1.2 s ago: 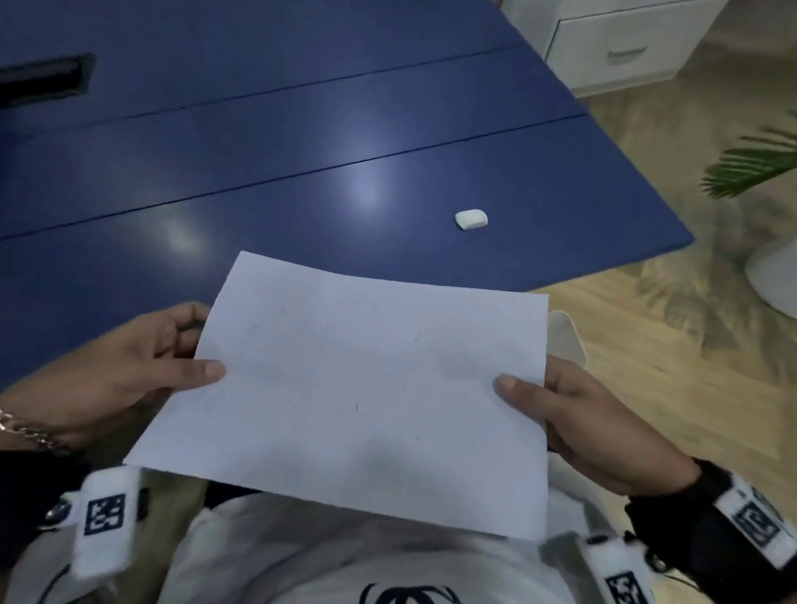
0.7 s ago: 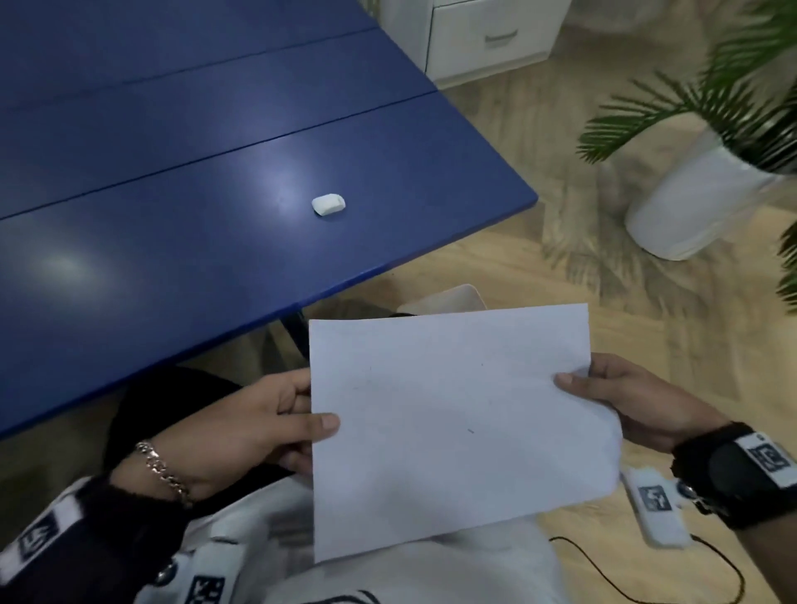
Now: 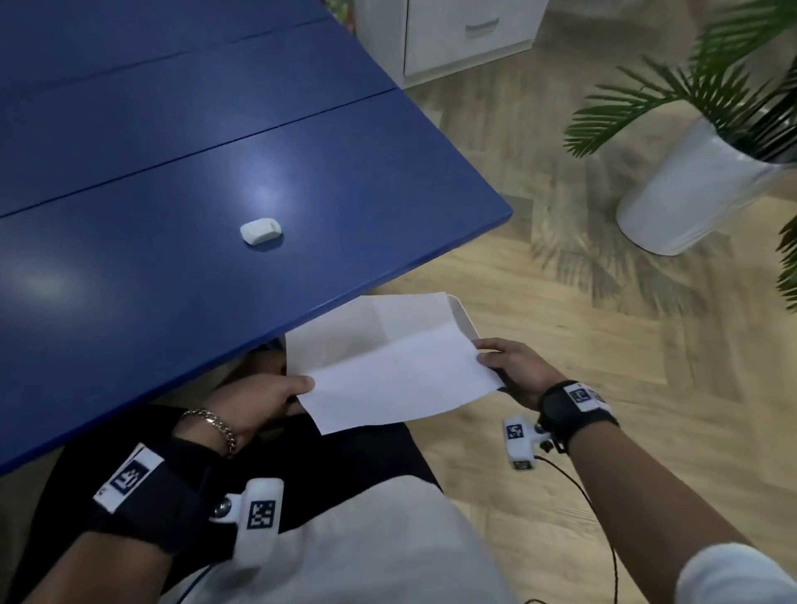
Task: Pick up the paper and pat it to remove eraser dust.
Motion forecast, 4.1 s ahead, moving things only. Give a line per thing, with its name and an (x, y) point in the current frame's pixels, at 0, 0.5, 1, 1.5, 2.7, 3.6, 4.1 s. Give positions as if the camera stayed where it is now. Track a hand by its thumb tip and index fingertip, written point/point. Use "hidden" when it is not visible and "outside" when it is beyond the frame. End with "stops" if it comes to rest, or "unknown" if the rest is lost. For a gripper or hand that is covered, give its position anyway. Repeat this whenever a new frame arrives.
white sheet of paper: (389, 359) (393, 337) (402, 340) (400, 337) (405, 336) (381, 343) (406, 339)
left hand: (312, 382)/(324, 364) (347, 334)/(345, 328) (350, 349)/(355, 343) (347, 343)/(355, 328) (354, 326)/(351, 344) (341, 315)/(342, 321) (338, 307)/(336, 325)
right hand: (479, 359)/(470, 351) (462, 336)/(459, 338) (389, 377)/(381, 354) (383, 354)/(376, 332) (391, 329)/(394, 303) (439, 342)/(443, 338) (470, 354)/(465, 356)

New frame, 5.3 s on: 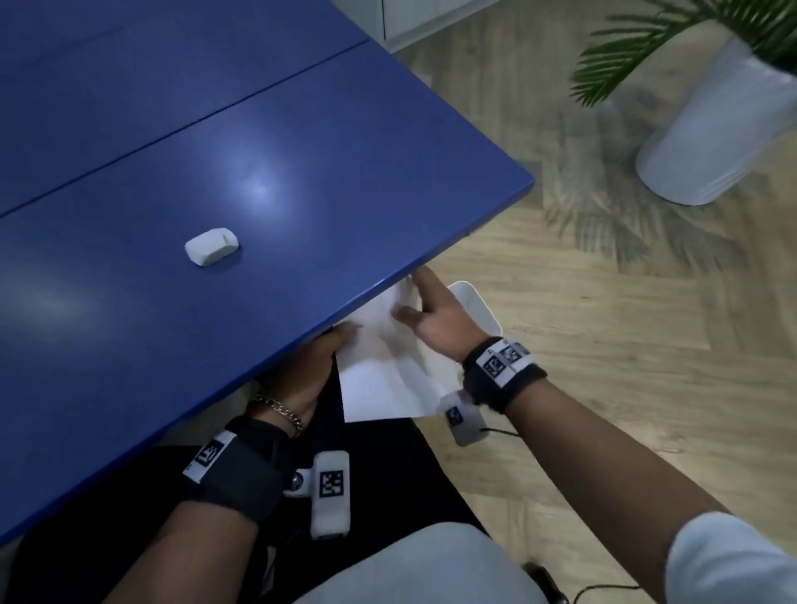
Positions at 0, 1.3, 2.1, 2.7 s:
white sheet of paper: (396, 351) (474, 565) outside outside
left hand: (360, 319)/(358, 321) (357, 535)/(365, 530) outside outside
right hand: (390, 305)/(391, 258) (615, 542)/(551, 508) outside outside/(1, 379)

